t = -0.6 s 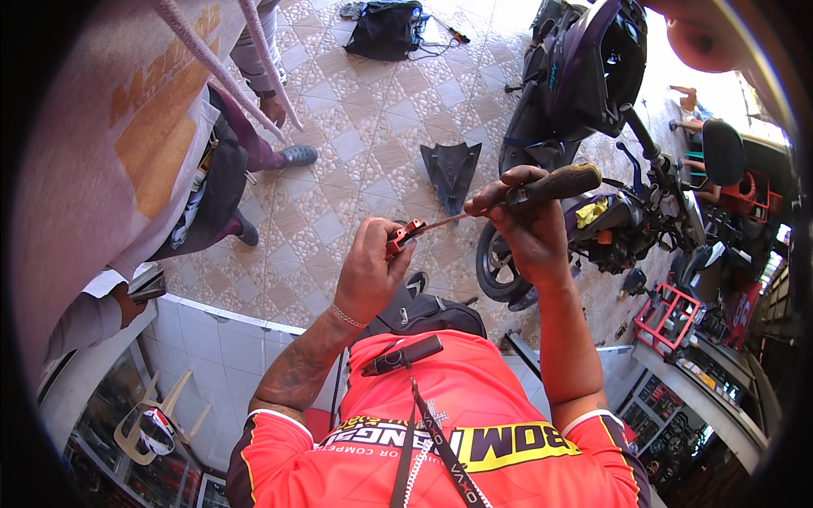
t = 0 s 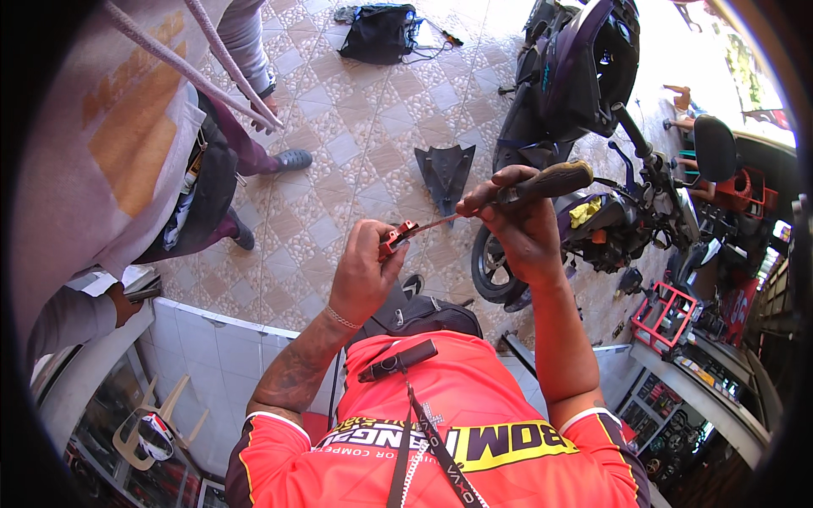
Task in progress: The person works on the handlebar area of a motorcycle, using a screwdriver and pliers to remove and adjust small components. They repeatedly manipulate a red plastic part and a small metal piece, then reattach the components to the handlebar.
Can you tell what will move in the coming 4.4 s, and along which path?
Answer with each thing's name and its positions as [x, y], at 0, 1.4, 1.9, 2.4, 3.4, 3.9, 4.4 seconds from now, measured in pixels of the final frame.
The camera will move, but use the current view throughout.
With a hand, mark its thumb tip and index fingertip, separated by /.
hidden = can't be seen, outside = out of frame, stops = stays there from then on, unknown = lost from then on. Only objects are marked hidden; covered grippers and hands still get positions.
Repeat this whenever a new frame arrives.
small red plastic part: [399, 236] [405, 238] [407, 233] [412, 230] [420, 232] [447, 253] [513, 305]
screwdriver with dark yellowish handle: [516, 194] [529, 200] [532, 192] [536, 185] [588, 210] [503, 241] [556, 301]
left hand: [404, 247]/[391, 233] [414, 248]/[399, 236] [415, 243]/[398, 231] [422, 241]/[406, 229] [430, 245]/[411, 237] [455, 261]/[442, 254] [518, 314]/[510, 307]
right hand: [483, 215]/[498, 176] [491, 218]/[504, 183] [495, 212]/[509, 178] [501, 207]/[516, 168] [565, 223]/[583, 194] [480, 268]/[484, 239] [543, 319]/[543, 294]

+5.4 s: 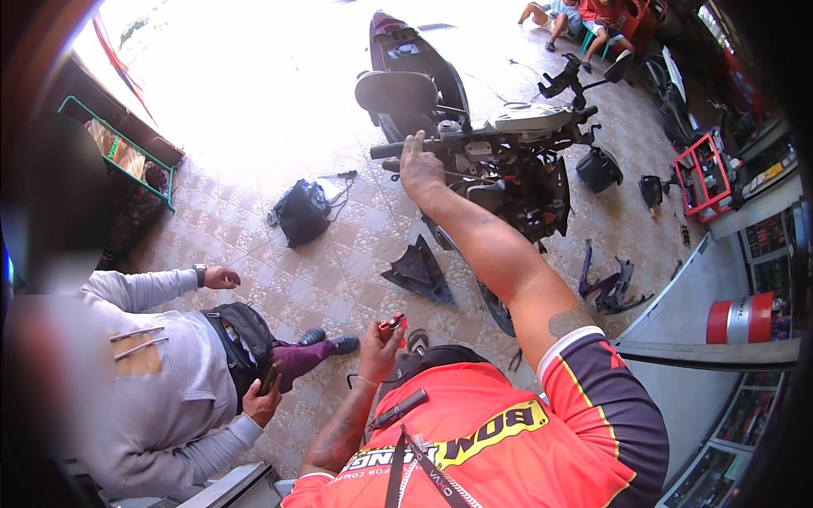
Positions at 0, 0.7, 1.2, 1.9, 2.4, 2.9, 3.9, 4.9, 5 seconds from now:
small red plastic part: [394, 326] [392, 310] [400, 317] [392, 333] [383, 333] [389, 347] [492, 412] [462, 386] [457, 384]
screwdriver with dark yellowish handle: hidden [426, 165] [406, 159] [363, 166] [390, 231] [412, 278] [614, 417] [576, 387] [566, 379]
dark rubber throttle grip: [391, 150] [382, 153] [374, 156] [347, 161] [347, 216] [384, 271] [643, 420] [573, 402] [561, 391]
left hand: [400, 330]/[394, 328] [400, 309]/[393, 310] [408, 314]/[401, 317] [400, 330]/[394, 334] [390, 331]/[384, 333] [396, 349]/[389, 349] [497, 417]/[487, 412] [469, 390]/[460, 385] [465, 388]/[456, 383]
right hand: [415, 165]/[415, 138] [400, 157]/[403, 139] [383, 161]/[387, 146] [337, 176]/[337, 163] [340, 220]/[356, 232] [374, 256]/[382, 255] [606, 417]/[639, 381] [565, 387]/[568, 336] [553, 379]/[556, 329]

